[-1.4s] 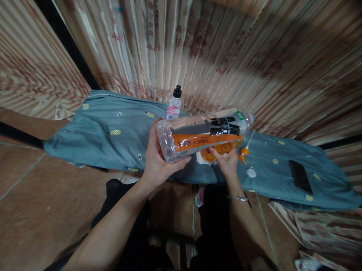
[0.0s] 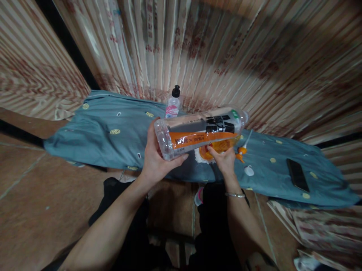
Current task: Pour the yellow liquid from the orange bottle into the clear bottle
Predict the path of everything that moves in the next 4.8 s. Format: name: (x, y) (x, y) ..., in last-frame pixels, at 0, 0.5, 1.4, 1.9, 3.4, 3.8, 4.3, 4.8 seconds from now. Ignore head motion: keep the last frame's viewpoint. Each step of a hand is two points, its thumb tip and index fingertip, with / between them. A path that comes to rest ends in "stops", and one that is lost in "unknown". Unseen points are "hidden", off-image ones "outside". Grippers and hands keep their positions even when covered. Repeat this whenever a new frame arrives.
left hand: (190, 158)/(162, 118) (189, 156)/(165, 122) (187, 155)/(162, 118) (186, 154)/(167, 129) stops

